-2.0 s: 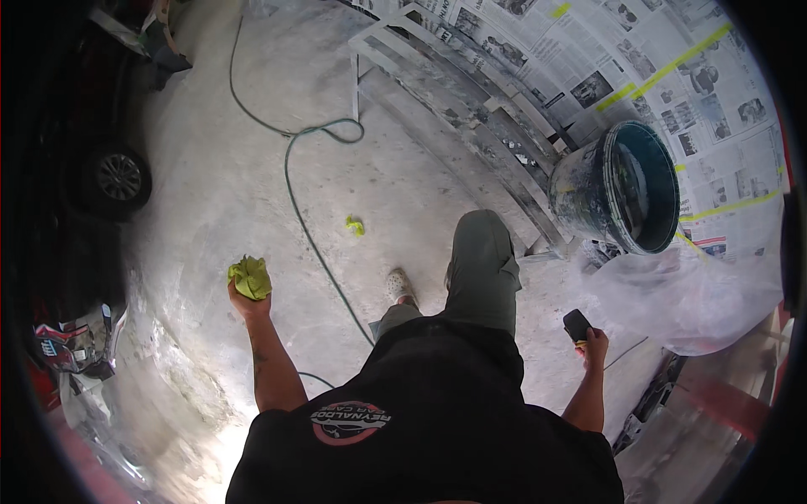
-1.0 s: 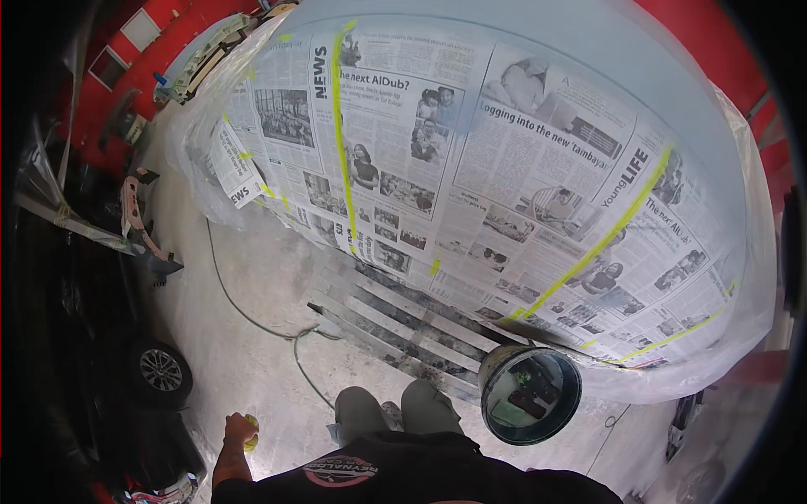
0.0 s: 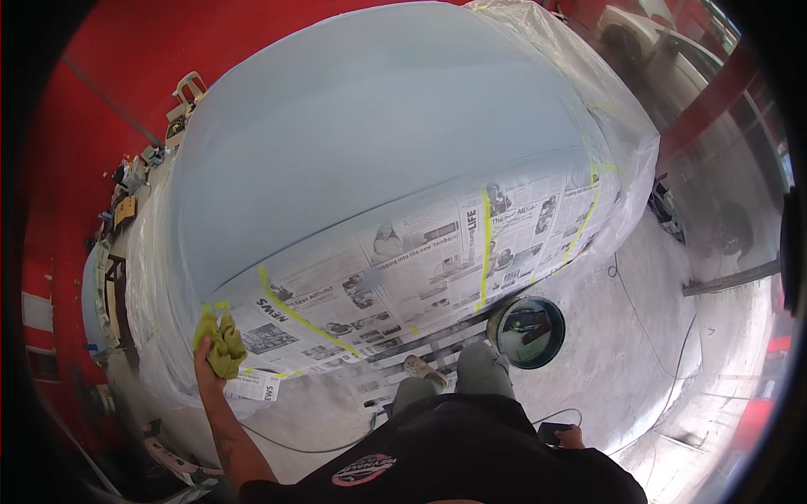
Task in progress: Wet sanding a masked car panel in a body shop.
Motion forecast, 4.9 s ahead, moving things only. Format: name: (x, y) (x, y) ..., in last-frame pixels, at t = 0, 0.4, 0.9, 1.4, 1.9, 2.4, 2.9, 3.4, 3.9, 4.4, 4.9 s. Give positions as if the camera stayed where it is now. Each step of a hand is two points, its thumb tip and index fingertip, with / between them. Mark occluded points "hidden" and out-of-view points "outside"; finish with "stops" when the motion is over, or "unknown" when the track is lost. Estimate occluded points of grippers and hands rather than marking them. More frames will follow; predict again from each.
yellow-green cloth: (221, 343) (351, 148) (393, 112) (516, 66) (510, 106) (421, 122) stops
dark sandpaper block: (555, 433) (553, 446) (565, 420) (547, 459) (623, 198) (549, 101) (529, 108) (520, 147) (552, 136) (555, 116) (551, 105)
left hand: (204, 336)/(214, 325) (362, 161)/(344, 144) (398, 114)/(385, 100) (523, 75)/(518, 67) (500, 122)/(512, 115) (425, 158)/(419, 128) (429, 158)/(425, 129) (422, 156)/(410, 126) (456, 191)/(442, 164) (462, 192)/(444, 167) (460, 193)/(440, 171)
right hand: (555, 434)/(562, 428) (555, 445)/(558, 447) (567, 421)/(569, 419) (554, 446)/(550, 452) (623, 210)/(627, 191) (527, 100)/(538, 92) (509, 107)/(522, 98) (508, 142)/(523, 135) (530, 136)/(547, 128) (548, 128)/(549, 113) (546, 117)/(550, 100)

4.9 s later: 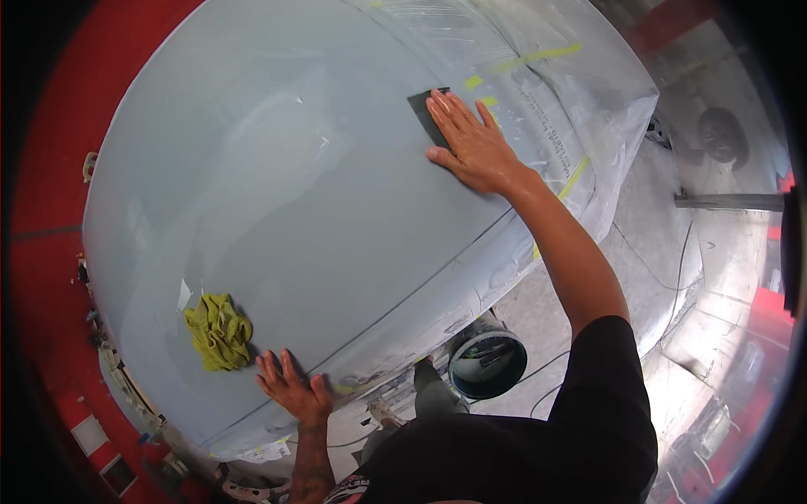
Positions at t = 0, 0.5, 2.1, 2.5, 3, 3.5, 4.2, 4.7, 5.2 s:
dark sandpaper block: (434, 115) (425, 110) (385, 74) (376, 63) (399, 84) (343, 32) (341, 17) (475, 199) (472, 182)
left hand: (314, 372)/(281, 351) (315, 375)/(281, 354) (317, 385)/(284, 364) stops
right hand: (426, 149)/(431, 99) (426, 145)/(421, 99) (378, 86)/(375, 53) (385, 91)/(383, 56) (397, 107)/(392, 68) (348, 54)/(348, 24) (337, 36)/(341, 9) (467, 235)/(468, 181) unknown

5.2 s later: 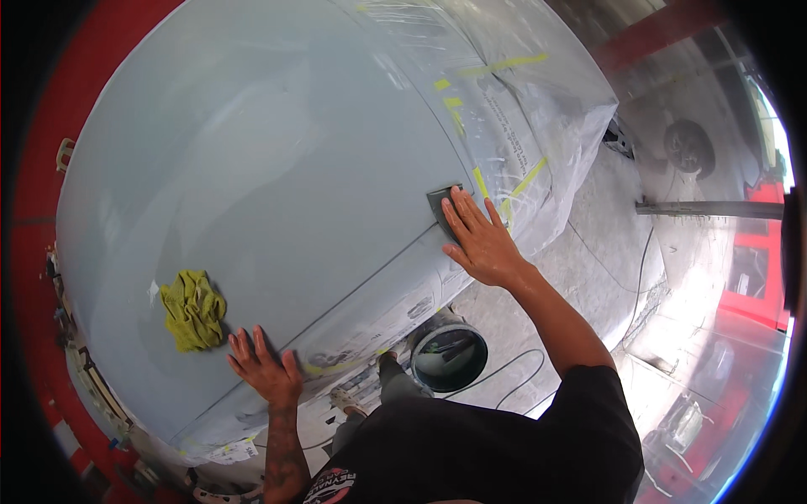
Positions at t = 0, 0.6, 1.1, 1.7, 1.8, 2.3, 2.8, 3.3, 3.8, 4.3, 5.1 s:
dark sandpaper block: (442, 174) (438, 156) (427, 144) (449, 186) (450, 181) (449, 192) (453, 192) (436, 152) (417, 120) (377, 57) (297, 86)

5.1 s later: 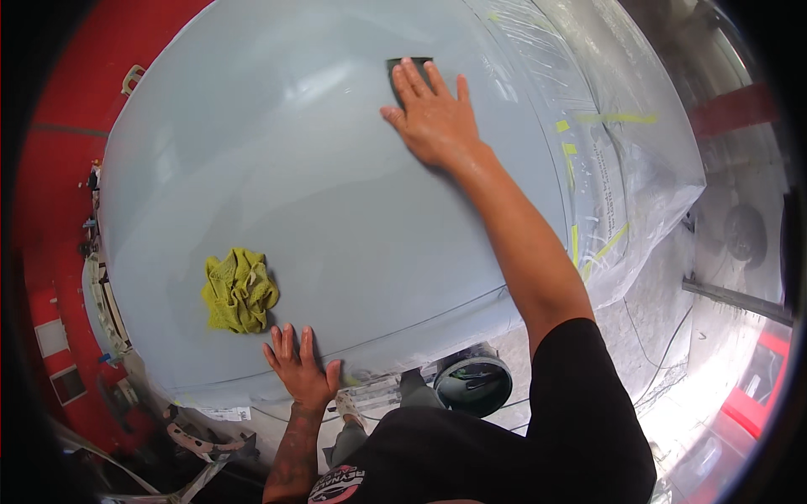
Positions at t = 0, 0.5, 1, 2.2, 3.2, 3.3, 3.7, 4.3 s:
yellow-green cloth: (240, 290) (240, 290) (259, 174) (198, 285) stops
dark sandpaper block: (411, 79) (331, 187) (476, 149) (228, 192) (296, 295) (392, 265) (351, 300) (332, 309)
left hand: (338, 360)/(305, 329) (336, 350)/(305, 322) (293, 165)/(255, 145) (225, 307)/(179, 292) (257, 350)/(231, 330) (257, 347)/(232, 327) (262, 338)/(238, 319) (265, 336)/(240, 317)
right hand: (384, 114)/(397, 72) (337, 210)/(346, 160) (447, 173)/(468, 131) (223, 215)/(226, 169) (280, 317)/(296, 276) (331, 285)/(369, 250) (308, 305)/(352, 283) (299, 304)/(347, 290)

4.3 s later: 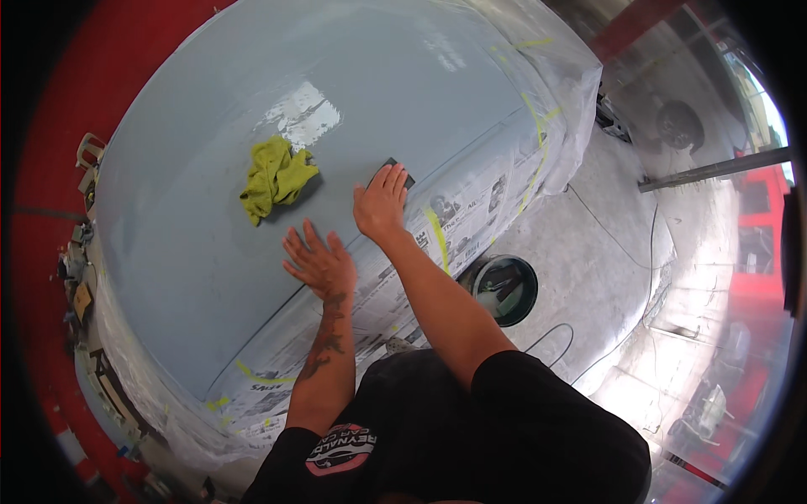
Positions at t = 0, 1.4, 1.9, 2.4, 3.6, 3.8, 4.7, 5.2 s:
dark sandpaper block: (391, 180) (438, 146) (382, 166) (324, 130) (311, 78) (436, 14) (248, 116) (338, 74)
left hand: (330, 236)/(304, 221) (318, 242)/(294, 230) (318, 243)/(295, 230) (324, 247)/(300, 233) (327, 260)/(300, 248) stops
right hand: (364, 181)/(398, 164) (419, 142)/(441, 127) (370, 177)/(389, 146) (322, 145)/(332, 112) (315, 93)/(314, 67) (407, 23)/(419, 12) (243, 141)/(240, 111) (322, 104)/(328, 75)

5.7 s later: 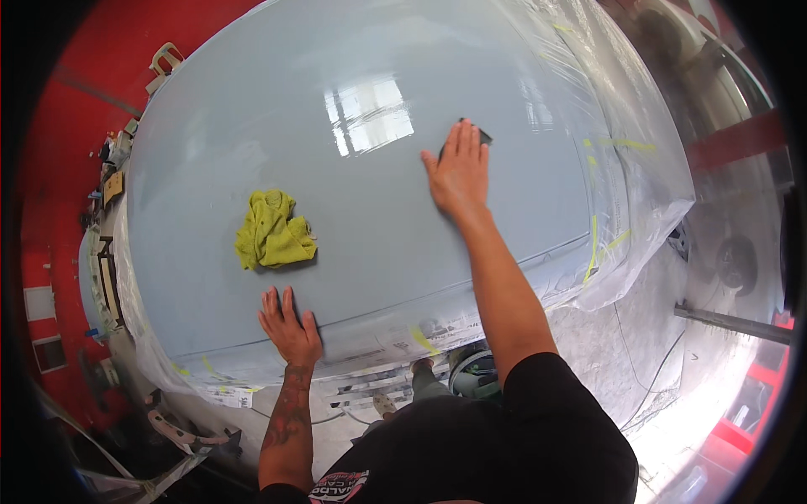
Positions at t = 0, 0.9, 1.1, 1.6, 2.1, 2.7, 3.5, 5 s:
dark sandpaper block: (469, 139) (449, 247) (407, 270) (475, 239) (567, 199) (558, 128) (574, 222) (537, 83)
left hand: (307, 311)/(287, 288) (301, 303)/(284, 280) (302, 301)/(286, 279) (299, 301)/(282, 278) (299, 305)/(283, 282) (299, 308)/(281, 285) (290, 310)/(271, 288) (299, 317)/(276, 294)
right hand: (423, 158)/(457, 131) (388, 263)/(427, 235) (379, 275)/(419, 250) (446, 239)/(483, 220) (538, 184)/(568, 180) (530, 136)/(549, 116) (564, 250)/(567, 220) (529, 99)/(531, 76)

